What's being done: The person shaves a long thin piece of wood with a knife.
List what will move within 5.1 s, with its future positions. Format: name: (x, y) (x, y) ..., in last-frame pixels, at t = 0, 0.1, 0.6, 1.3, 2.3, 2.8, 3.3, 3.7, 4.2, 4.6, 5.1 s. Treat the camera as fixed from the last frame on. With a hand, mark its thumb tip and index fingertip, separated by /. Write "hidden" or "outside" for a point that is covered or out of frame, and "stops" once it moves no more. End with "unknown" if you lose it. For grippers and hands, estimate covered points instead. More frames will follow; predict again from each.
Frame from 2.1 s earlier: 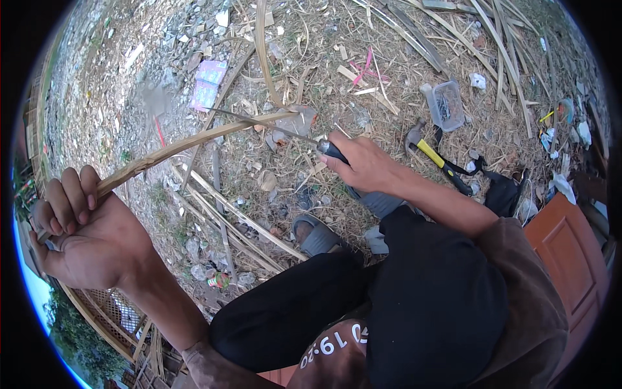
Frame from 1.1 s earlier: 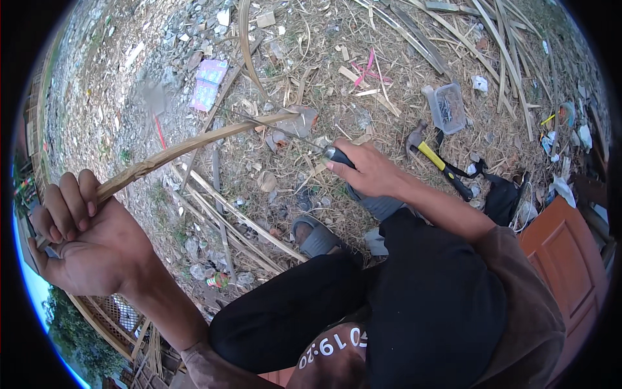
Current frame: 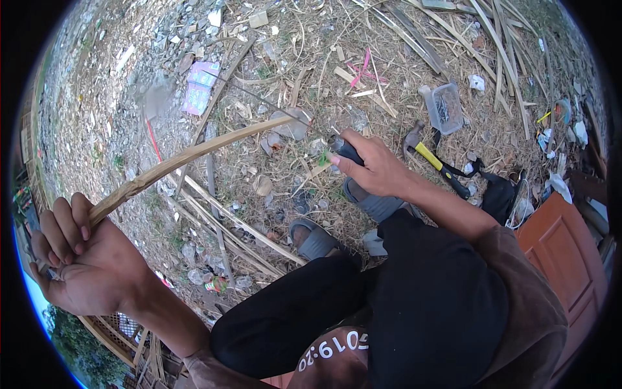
long thin wooden strip: (175, 162) (174, 162) (159, 199) (150, 210) (152, 241) (146, 237) (149, 240) (157, 245) (173, 223) (167, 233) (190, 222)
black-handled knife: (290, 115) (308, 129) (180, 178) (136, 236) (169, 191) (155, 211) (184, 188) (192, 188) (154, 252) (214, 163) (307, 122)
right hand: (335, 158)/(346, 149) (343, 157)/(353, 150) (254, 227)/(268, 202) (233, 267)/(238, 227) (253, 221)/(266, 194) (250, 250)/(261, 218) (270, 210)/(279, 182) (276, 230)/(293, 204) (262, 264)/(260, 226) (286, 192)/(294, 171) (347, 149)/(354, 142)

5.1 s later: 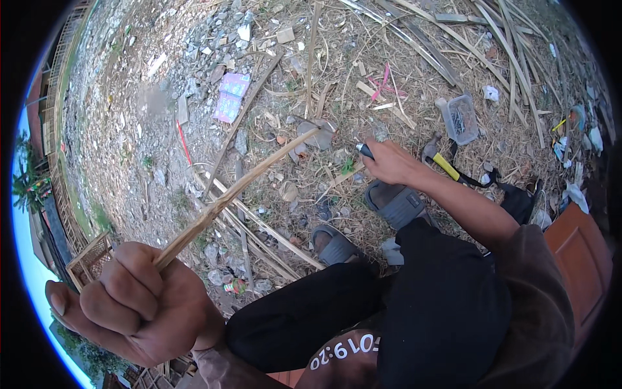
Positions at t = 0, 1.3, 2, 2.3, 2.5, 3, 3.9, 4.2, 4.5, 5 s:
long thin wooden strip: (225, 199) (209, 197) (207, 205) (206, 210) (210, 207) (213, 198) (207, 186) (205, 184) (206, 183) (201, 196)
black-handled knife: (330, 133) (188, 210) (197, 208) (279, 141) (275, 145) (190, 218) (327, 126) (335, 130) (321, 131) (188, 217)
left hand: (75, 313)/(67, 298) (69, 313)/(110, 320) (70, 310)/(105, 317) (72, 303)/(109, 313) (71, 313)/(113, 323) (75, 322)/(116, 326) (57, 284)/(93, 299) (54, 266)/(87, 283) (57, 272)/(69, 265) (62, 304)/(79, 290)
right hand: (367, 159)/(374, 153) (273, 249)/(277, 216) (286, 232)/(287, 204) (324, 178)/(331, 163) (324, 186)/(330, 171) (277, 253)/(279, 222) (355, 152)/(363, 147) (362, 157)/(368, 153) (350, 160)/(355, 153) (270, 253)/(273, 220)

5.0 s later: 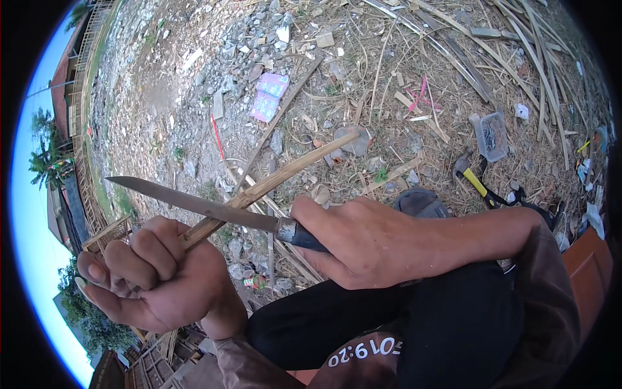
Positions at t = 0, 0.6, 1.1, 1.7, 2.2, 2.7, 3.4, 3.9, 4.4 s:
long thin wooden strip: (248, 196) (248, 201) (243, 206) (249, 229) (253, 217) (251, 217) (251, 204) (246, 201) (242, 188)
black-handled knife: (228, 214) (216, 224) (250, 185) (250, 188) (231, 218) (277, 169) (311, 157) (345, 146) (370, 142)
left hand: (86, 291)/(109, 280) (86, 288)/(116, 289) (87, 290)/(126, 297) (102, 312)/(136, 312) (95, 297)/(141, 300) (87, 306)/(133, 304) (89, 283)/(131, 294) (85, 278)/(121, 293) (84, 241)/(102, 235)
right hand: (307, 255)/(313, 224) (301, 259)/(306, 231) (323, 223)/(330, 198) (333, 222)/(334, 200) (329, 236)/(333, 213) (345, 215)/(352, 195) (365, 193)/(368, 182) (381, 177)/(383, 169) (394, 174)/(401, 172)

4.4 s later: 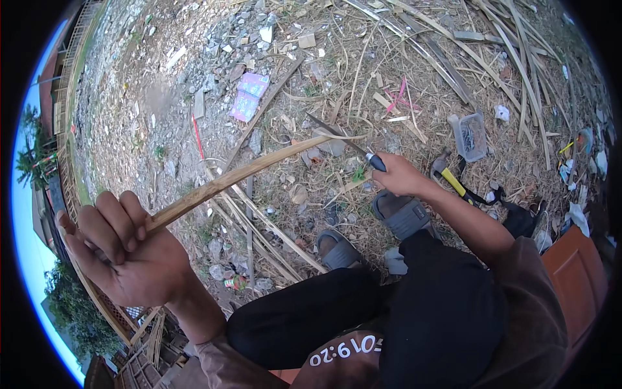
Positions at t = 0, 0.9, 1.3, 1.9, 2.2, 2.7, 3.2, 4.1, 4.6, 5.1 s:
long thin wooden strip: (219, 185) (210, 194) (211, 192) (214, 198) (221, 200) (219, 208) (236, 191) (212, 164) (244, 186) (282, 149)
black-handled knife: (348, 141) (330, 112) (279, 137) (225, 173) (233, 168) (236, 172) (324, 140) (313, 82) (281, 123) (281, 93)
left hand: (67, 237)/(84, 230) (73, 293)/(78, 250) (67, 265)/(81, 254) (63, 266)/(79, 257) (65, 270)/(77, 257) (69, 273)/(83, 264) (72, 279)/(97, 278) (67, 194)/(65, 167) (94, 152)/(98, 143) (226, 159)/(211, 137)
right hand: (372, 173)/(379, 171) (365, 143)/(372, 137) (350, 203)/(343, 167) (293, 230)/(295, 200) (303, 210)/(306, 182) (313, 206)/(314, 189) (360, 168)/(366, 161) (330, 151)/(339, 132) (324, 189)/(331, 177) (286, 165)/(304, 155)

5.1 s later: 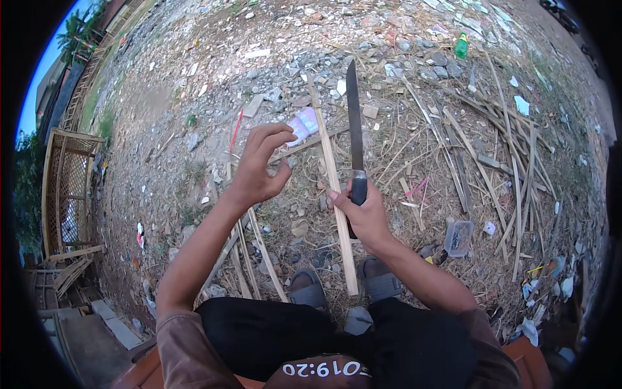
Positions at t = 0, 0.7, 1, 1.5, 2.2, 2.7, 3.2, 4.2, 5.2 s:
long thin wooden strip: (333, 180) (303, 200) (323, 207) (327, 212) (330, 213) (335, 216) (341, 207) (346, 213) (337, 217)
black-handled knife: (357, 141) (398, 190) (366, 210) (318, 213) (350, 209) (348, 207) (356, 208) (368, 207) (325, 225)
left hand: (287, 162)/(293, 137) (179, 211)/(228, 222) (226, 263)/(255, 245) (291, 284)/(261, 265) (295, 299)/(261, 256) (302, 277)/(263, 247) (312, 267)/(270, 238) (315, 311)/(279, 265) (323, 293)/(277, 257)
right hand: (331, 193)/(346, 194) (394, 221)/(393, 227) (375, 238)/(379, 235) (358, 244)/(363, 236) (378, 234)/(379, 229) (375, 239)/(377, 232) (382, 241)/(382, 232) (380, 239)/(387, 238) (371, 244)/(371, 236)

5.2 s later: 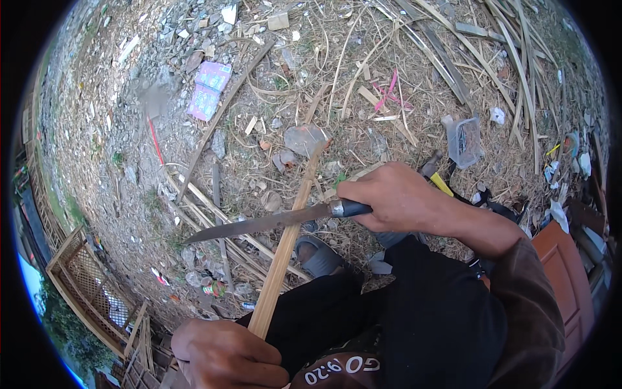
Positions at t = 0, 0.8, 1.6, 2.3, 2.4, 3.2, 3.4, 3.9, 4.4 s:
long thin wooden strip: (278, 266) (278, 263) (270, 267) (293, 324) (293, 324) (306, 317) (315, 319) (279, 326) (139, 235)
black-handled knife: (287, 219) (297, 179) (303, 175) (308, 167) (301, 180) (313, 153) (330, 141) (343, 138) (418, 146)
left hand: outside outside outside/(228, 380) outside outside outside outside/(269, 388) outside/(221, 372) (43, 257)/(53, 259)
right hand: (357, 213)/(352, 203) (360, 182)/(360, 176) (369, 181)/(370, 175) (370, 175)/(370, 169) (367, 186)/(365, 180) (369, 163)/(369, 156) (376, 161)/(374, 155) (389, 150)/(386, 142) (428, 178)/(431, 166)

